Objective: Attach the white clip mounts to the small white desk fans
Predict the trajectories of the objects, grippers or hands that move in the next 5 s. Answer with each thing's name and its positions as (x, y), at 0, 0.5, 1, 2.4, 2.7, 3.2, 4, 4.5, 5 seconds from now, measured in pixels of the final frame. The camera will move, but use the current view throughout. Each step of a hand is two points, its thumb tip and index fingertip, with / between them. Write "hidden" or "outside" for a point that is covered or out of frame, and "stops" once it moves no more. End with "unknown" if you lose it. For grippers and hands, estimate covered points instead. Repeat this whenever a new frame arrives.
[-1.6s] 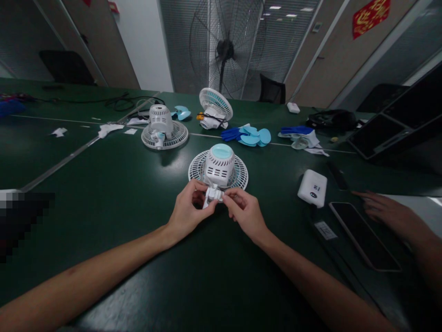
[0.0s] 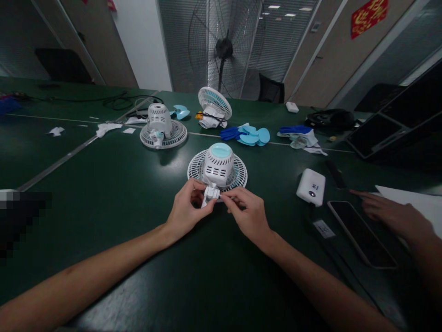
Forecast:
white desk fan with blue cap: (218, 168) (219, 167) (218, 167) (218, 168) (218, 168) (217, 169) (218, 168) (179, 180) (79, 150)
white clip mount: (209, 195) (209, 194) (210, 194) (210, 194) (210, 195) (210, 195) (210, 194) (139, 196) (54, 168)
left hand: (215, 201)/(207, 194) (215, 201)/(207, 193) (215, 201)/(207, 193) (215, 202)/(207, 194) (214, 202)/(207, 194) (215, 202)/(207, 194) (211, 202)/(211, 186) (150, 198)/(153, 190) (71, 165)/(64, 160)

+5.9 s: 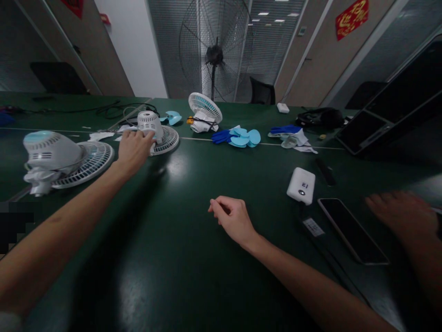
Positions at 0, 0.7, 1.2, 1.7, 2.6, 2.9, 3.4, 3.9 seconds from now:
white desk fan without cap: (153, 132) (164, 140) (203, 165) (210, 167) stops
white clip mount: hidden (171, 165) (195, 198) (194, 203) (199, 209) (200, 205) (201, 198) (200, 192)
light blue screw knob: hidden (182, 157) (200, 209) (207, 203) (219, 191) (216, 193) stops
left hand: (157, 143)/(152, 137) (158, 150)/(155, 146) (196, 190)/(199, 186) (193, 207)/(198, 200) (203, 203)/(204, 198) (201, 200)/(198, 194) (199, 194)/(199, 190) (204, 207)/(198, 189)
right hand: (211, 202)/(210, 214) (212, 201)/(209, 211) (216, 211)/(207, 200) (201, 223)/(193, 214) (221, 195)/(223, 192) (218, 198)/(220, 194) (221, 195)/(220, 192) (221, 194)/(218, 193)

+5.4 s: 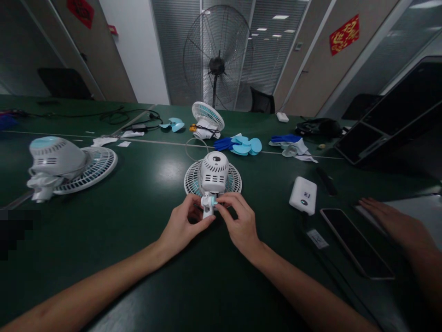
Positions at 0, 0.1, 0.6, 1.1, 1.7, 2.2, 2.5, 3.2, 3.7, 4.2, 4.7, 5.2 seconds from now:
white desk fan without cap: (214, 176) (214, 176) (213, 178) (214, 178) (213, 178) (216, 179) (216, 179) (217, 183) (218, 185) stops
white clip mount: (207, 206) (208, 207) (207, 211) (208, 211) (204, 211) (203, 210) (203, 210) (202, 214) stops
light blue screw knob: (213, 200) (214, 202) (215, 206) (213, 205) (211, 205) (211, 204) (210, 205) (209, 210) (211, 214) stops
left hand: (214, 218)/(206, 207) (214, 219)/(207, 208) (212, 221)/(205, 210) (211, 222)/(205, 211) (209, 220)/(202, 206) (207, 217)/(203, 203) (207, 218)/(203, 204) (205, 221)/(202, 208) (206, 225)/(203, 211) (208, 224)/(203, 213) stops
right hand: (220, 206)/(216, 203) (221, 206)/(216, 204) (222, 210)/(214, 201) (219, 206)/(220, 211) (215, 213)/(212, 204) (215, 210)/(215, 204) (218, 211)/(212, 206) (217, 217)/(209, 208) (217, 219)/(210, 212) (213, 215)/(216, 231) (219, 222)/(212, 211) (217, 217)/(216, 223)

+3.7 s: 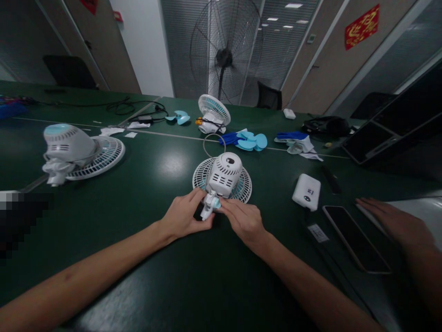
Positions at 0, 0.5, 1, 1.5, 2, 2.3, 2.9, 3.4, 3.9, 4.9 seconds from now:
right hand: (222, 209)/(216, 202) (219, 205)/(221, 221) (224, 212)/(218, 202) (222, 207)/(221, 213) (226, 209)/(220, 204) (225, 210)/(221, 205) (225, 210)/(220, 202) (220, 203)/(219, 214) (220, 204)/(216, 217) (220, 202)/(216, 213)

